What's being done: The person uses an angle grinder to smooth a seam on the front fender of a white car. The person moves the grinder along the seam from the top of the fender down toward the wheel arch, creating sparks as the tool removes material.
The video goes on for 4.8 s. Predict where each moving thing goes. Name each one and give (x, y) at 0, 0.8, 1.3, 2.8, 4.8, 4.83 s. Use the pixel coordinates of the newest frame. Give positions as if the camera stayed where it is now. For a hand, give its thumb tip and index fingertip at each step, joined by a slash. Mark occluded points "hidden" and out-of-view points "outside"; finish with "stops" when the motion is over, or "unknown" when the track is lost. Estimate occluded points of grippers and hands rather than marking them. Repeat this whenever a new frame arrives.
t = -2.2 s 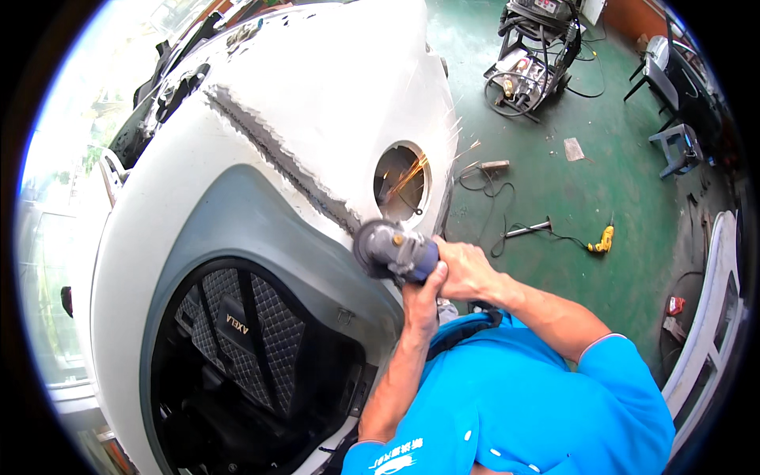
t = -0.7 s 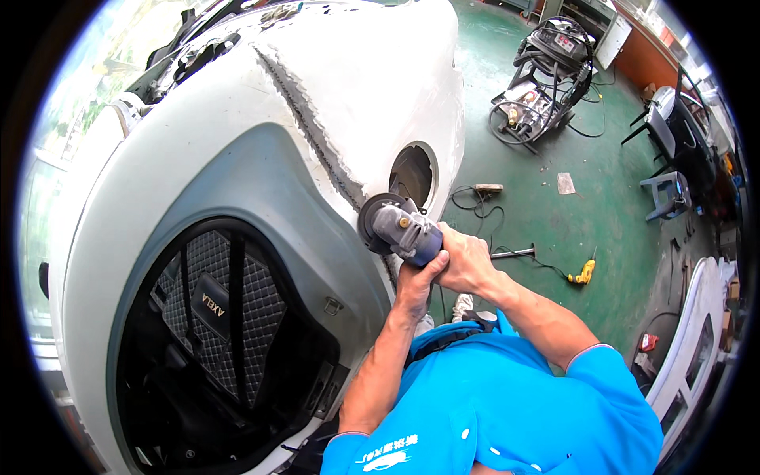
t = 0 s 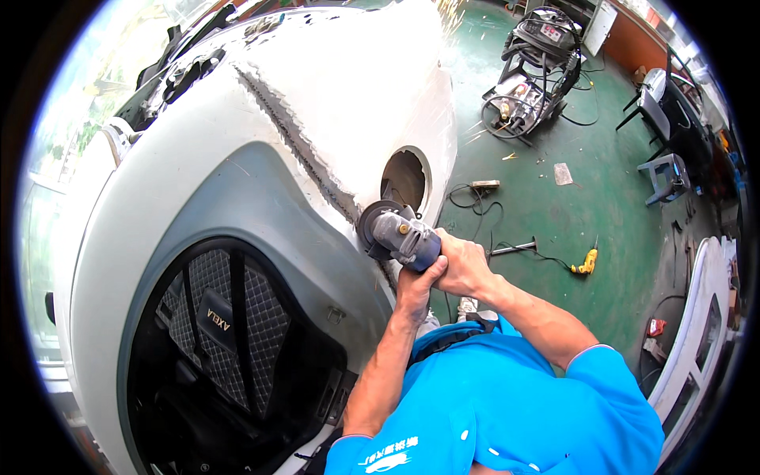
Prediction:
blue and grey angle grinder: (410, 241) (404, 240) (403, 245) (406, 252) (417, 265) (418, 266)
left hand: (442, 258)/(438, 242) (438, 260)/(434, 239) (437, 264)/(432, 241) (438, 262)/(434, 253) (447, 277)/(445, 265) (449, 280)/(447, 268)
right hand: (431, 268)/(434, 242) (433, 268)/(436, 240) (433, 271)/(435, 242) (429, 276)/(429, 254) (441, 289)/(444, 269) (443, 291)/(446, 272)

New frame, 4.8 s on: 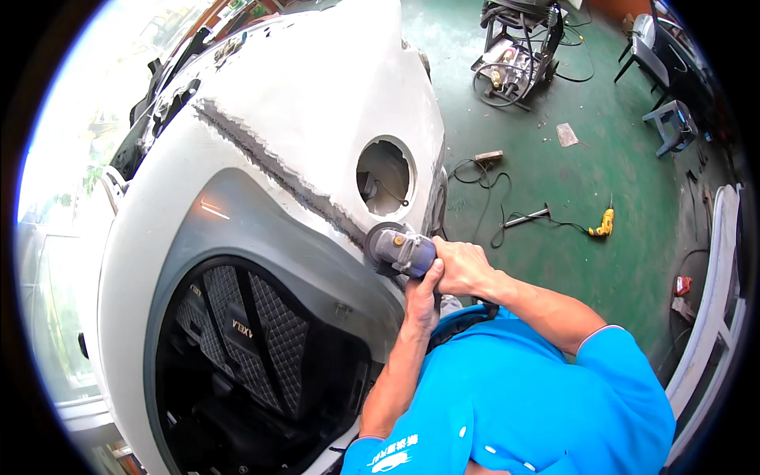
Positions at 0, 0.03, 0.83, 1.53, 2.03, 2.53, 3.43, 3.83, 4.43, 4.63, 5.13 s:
blue and grey angle grinder: (408, 253) (410, 254) (412, 260) (416, 256) (401, 247) (406, 250) (406, 246) (399, 240) (424, 257) (423, 270) (410, 270)
left hand: (437, 262)/(438, 249) (440, 264)/(441, 251) (441, 267)/(436, 254) (443, 268)/(440, 252) (434, 260)/(433, 242) (434, 258)/(434, 242) (434, 257)/(433, 236) (430, 251)/(428, 230) (452, 267)/(451, 252) (452, 280)/(449, 267) (441, 280)/(434, 269)
right hand: (436, 274)/(438, 253) (439, 276)/(441, 256) (435, 278)/(438, 259) (441, 275)/(441, 254) (434, 266)/(432, 243) (434, 264)/(433, 243) (439, 263)/(434, 239) (435, 257)/(429, 232) (455, 276)/(454, 253) (451, 288)/(453, 271) (430, 290)/(434, 271)

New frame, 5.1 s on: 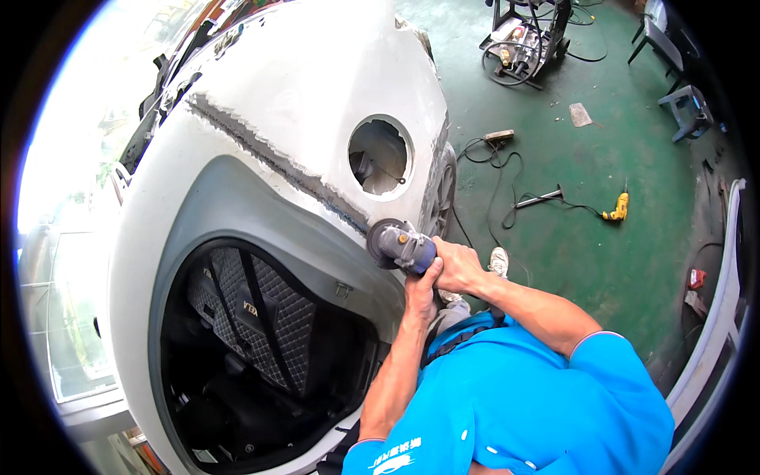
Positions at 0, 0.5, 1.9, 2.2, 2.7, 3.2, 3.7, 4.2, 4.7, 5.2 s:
blue and grey angle grinder: (410, 249) (407, 240) (408, 237) (406, 237) (402, 234) (422, 253) (415, 259) (414, 249) stops
left hand: (439, 260)/(435, 248) (436, 257)/(434, 241) (433, 256)/(435, 238) (431, 255)/(434, 236) (428, 252)/(430, 232) (445, 269)/(450, 252) (437, 274)/(438, 266) (435, 265)/(434, 261) (436, 264)/(439, 252) (434, 265)/(438, 252)
right hand: (430, 270)/(434, 250) (427, 264)/(432, 244) (432, 261)/(435, 240) (429, 259)/(434, 239) (430, 258)/(432, 238) (446, 277)/(452, 258) (430, 280)/(435, 264) (426, 275)/(431, 254) (432, 271)/(439, 254) (433, 271)/(441, 257)

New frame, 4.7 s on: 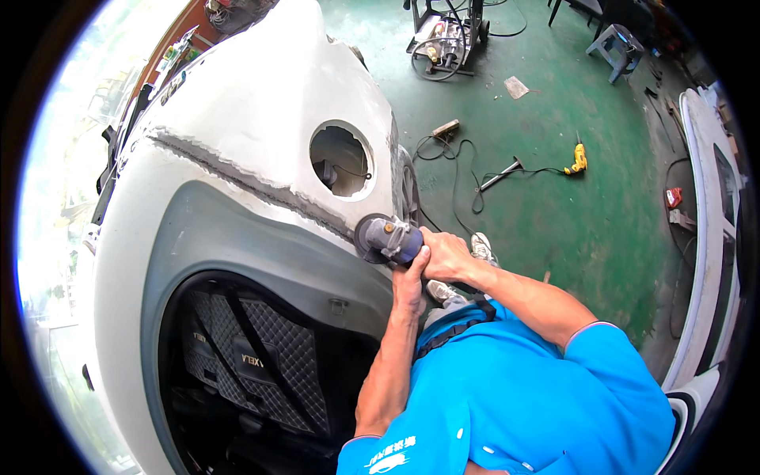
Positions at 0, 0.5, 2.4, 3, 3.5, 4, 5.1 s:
blue and grey angle grinder: (399, 240) (398, 241) (406, 253) (402, 249) (411, 255) (408, 253) (412, 261)
left hand: (423, 248)/(422, 239) (421, 250)/(421, 239) (432, 263)/(430, 244) (431, 260)/(429, 243) (436, 262)/(435, 250) (434, 261)/(431, 253) (436, 269)/(435, 261)
right hand: (421, 258)/(422, 241) (422, 258)/(426, 242) (435, 266)/(432, 247) (434, 264)/(431, 246) (438, 271)/(438, 255) (430, 270)/(431, 254) (434, 278)/(437, 263)

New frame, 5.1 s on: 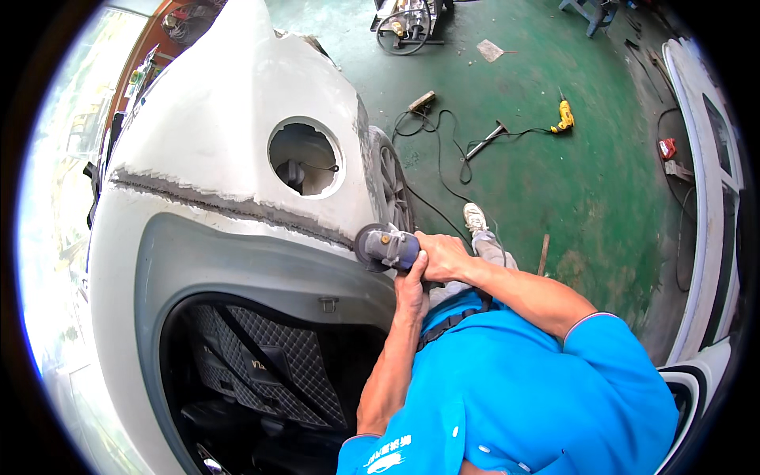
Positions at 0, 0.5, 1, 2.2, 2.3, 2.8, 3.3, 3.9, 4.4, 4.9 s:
blue and grey angle grinder: (395, 247) (395, 246) (393, 247) (393, 248) (394, 248) (392, 249) (391, 250) (407, 255) (408, 260) (396, 248)
left hand: (422, 252)/(421, 242) (419, 253)/(420, 243) (419, 253)/(420, 243) (421, 256)/(417, 252) (421, 256)/(417, 251) (419, 258)/(418, 247) (418, 259)/(414, 246) (431, 262)/(431, 254) (431, 264)/(427, 257) (422, 259)/(419, 250)

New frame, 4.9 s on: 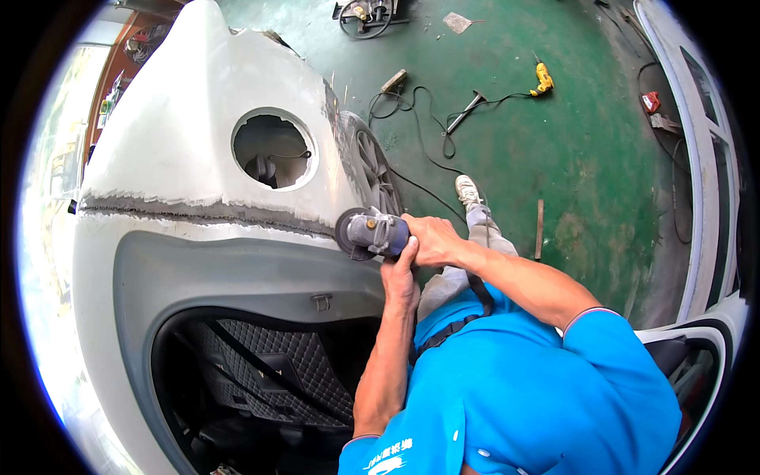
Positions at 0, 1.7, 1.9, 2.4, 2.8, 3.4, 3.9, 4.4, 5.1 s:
blue and grey angle grinder: (385, 234) (401, 243) (357, 227) (443, 220) (498, 181) (512, 180) (508, 178) (484, 185) (462, 135)
cigarette: hidden hidden hidden hidden hidden (542, 410) (424, 351) (375, 320) hidden
left hand: (414, 242)/(410, 232) (425, 249)/(424, 237) (388, 232)/(387, 220) (457, 275)/(453, 267) (631, 427)/(666, 423) (548, 449)/(579, 363) (464, 274)/(454, 263) (380, 333)/(381, 325) outside/(660, 392)
right hand: (411, 249)/(410, 230) (427, 256)/(425, 238) (391, 239)/(390, 220) (467, 243)/(468, 216) (511, 207)/(510, 183) (513, 208)/(519, 185) (502, 214)/(511, 194) (484, 222)/(491, 188) (483, 156)/(463, 131)

